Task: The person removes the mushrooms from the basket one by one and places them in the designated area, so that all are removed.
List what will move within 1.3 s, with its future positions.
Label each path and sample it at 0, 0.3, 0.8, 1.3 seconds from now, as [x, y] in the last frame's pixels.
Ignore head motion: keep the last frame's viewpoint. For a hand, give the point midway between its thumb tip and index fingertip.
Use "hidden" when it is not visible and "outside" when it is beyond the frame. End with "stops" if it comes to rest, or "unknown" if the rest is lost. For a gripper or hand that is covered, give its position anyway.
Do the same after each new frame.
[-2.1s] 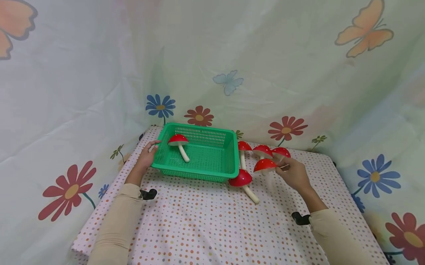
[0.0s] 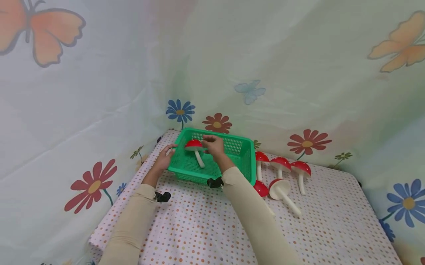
right hand: [213, 138] [210, 145] [209, 149] [210, 149]

